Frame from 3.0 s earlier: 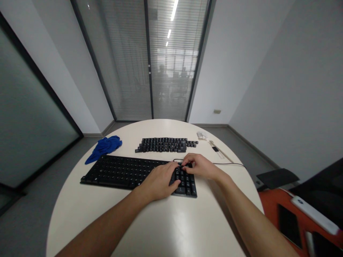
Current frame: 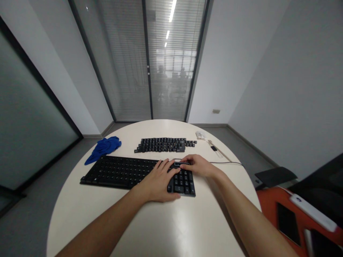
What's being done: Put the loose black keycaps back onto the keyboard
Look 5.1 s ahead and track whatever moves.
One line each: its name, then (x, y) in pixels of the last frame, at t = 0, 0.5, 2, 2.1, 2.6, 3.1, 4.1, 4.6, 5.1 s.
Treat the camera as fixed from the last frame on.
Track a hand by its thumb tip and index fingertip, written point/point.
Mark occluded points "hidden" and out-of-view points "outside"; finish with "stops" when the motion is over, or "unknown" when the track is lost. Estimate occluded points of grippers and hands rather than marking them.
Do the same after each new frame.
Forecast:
black keycap: (196, 142) (196, 142) (179, 160) (176, 163) (175, 166) (175, 166) (176, 164) (176, 165) hidden
left hand: (178, 198)/(179, 170) (179, 197)/(179, 167) (174, 184)/(177, 165) (173, 183)/(177, 165) (172, 182)/(174, 164) (171, 182)/(175, 164) (172, 196)/(177, 167) (172, 198)/(176, 168) (170, 200)/(175, 168)
right hand: (181, 165)/(180, 165) (199, 150)/(199, 141) (180, 161)/(178, 159) (177, 166)/(175, 163) (175, 168)/(174, 166) (174, 167)/(174, 166) (177, 166)/(176, 162) stops

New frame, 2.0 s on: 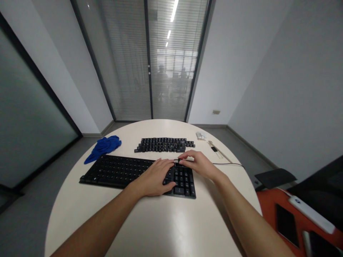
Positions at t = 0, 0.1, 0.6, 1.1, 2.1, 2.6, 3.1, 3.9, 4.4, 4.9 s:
black keyboard: (138, 175) (138, 175) (138, 175) (138, 175) (138, 175) (138, 175) (140, 175) (162, 177) (162, 178) (160, 176)
black keycap: (179, 160) (176, 164) (175, 166) (175, 166) (176, 165) (176, 165) hidden hidden hidden hidden
left hand: (174, 184)/(178, 166) (173, 183)/(177, 166) (172, 182)/(175, 164) (172, 182)/(175, 164) (172, 197)/(177, 167) (172, 198)/(177, 168) (170, 200)/(175, 168) (170, 183)/(173, 167) (170, 181)/(172, 163) (166, 178)/(168, 160)
right hand: (180, 161)/(179, 159) (177, 166)/(176, 164) (175, 168)/(174, 166) (175, 168)/(174, 167) (177, 166)/(176, 162) (177, 167)/(175, 165) (178, 167)/(176, 163) (195, 174)/(188, 164) (197, 151)/(195, 145) (197, 149)/(196, 150)

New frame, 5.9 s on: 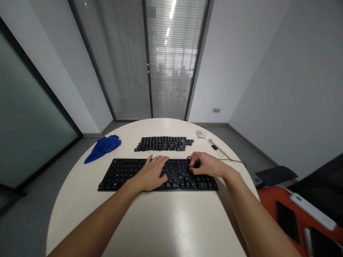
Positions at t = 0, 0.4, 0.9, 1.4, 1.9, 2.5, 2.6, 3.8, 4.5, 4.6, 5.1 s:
black keycap: (191, 143) (191, 143) (191, 143) (191, 143) (191, 143) (191, 143) (191, 143) (185, 167) stops
left hand: (165, 175)/(170, 160) (165, 174)/(170, 159) (169, 175)/(175, 161) (180, 194)/(185, 171) (180, 193)/(185, 171) (180, 193)/(185, 171) (181, 194)/(185, 171) (179, 192)/(183, 165) (179, 192)/(184, 167) unknown
right hand: (193, 170)/(191, 169) (193, 170)/(190, 168) (189, 167)/(187, 164) (189, 168)/(187, 159) (190, 169)/(188, 159) (193, 150)/(193, 143) (193, 151)/(192, 142) (186, 170)/(184, 168) (187, 172)/(186, 170) stops

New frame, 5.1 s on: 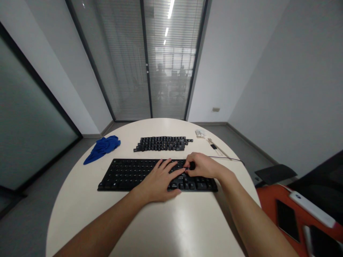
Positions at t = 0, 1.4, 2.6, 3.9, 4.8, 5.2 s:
black keycap: (186, 143) (186, 143) (188, 146) (180, 167) stops
right hand: (188, 172)/(187, 170) (185, 168)/(185, 161) (190, 150)/(188, 146) (181, 170)/(179, 168) (181, 172)/(179, 166) (182, 168)/(179, 160)

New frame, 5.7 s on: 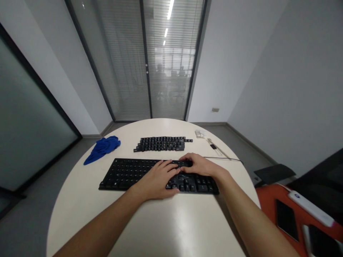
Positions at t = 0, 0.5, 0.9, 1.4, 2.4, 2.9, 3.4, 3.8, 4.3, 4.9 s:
black keycap: (191, 141) (191, 141) (191, 141) (192, 142) (189, 161) (189, 164) stops
right hand: (182, 169)/(180, 161) (183, 164)/(181, 160) (193, 150)/(193, 142) (193, 146)/(192, 141) (190, 162)/(188, 162) (190, 167)/(188, 166) (189, 167)/(188, 167) (190, 167)/(189, 167) (188, 165)/(188, 168) (188, 165)/(186, 162)

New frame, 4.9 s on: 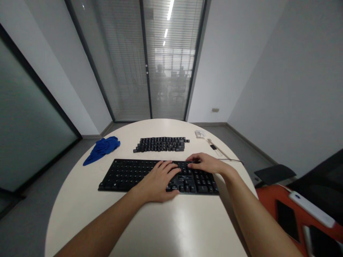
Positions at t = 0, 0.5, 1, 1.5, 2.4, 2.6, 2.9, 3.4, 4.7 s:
black keycap: (188, 141) (188, 141) (188, 141) (188, 142) (189, 154) (184, 162) (184, 165) stops
left hand: (177, 192)/(182, 171) (177, 192)/(182, 171) (177, 192)/(182, 171) (178, 192)/(182, 172) (177, 192)/(182, 171) (177, 192)/(182, 172) (177, 192)/(182, 171) (177, 192)/(182, 172) (184, 203)/(185, 169)
right hand: (188, 166)/(186, 163) (189, 166)/(187, 163) (194, 151)/(192, 146) (190, 146)/(189, 140) (189, 154)/(188, 154) (186, 164)/(184, 163) (185, 167)/(184, 165) (184, 168)/(183, 166) (187, 159)/(185, 159)

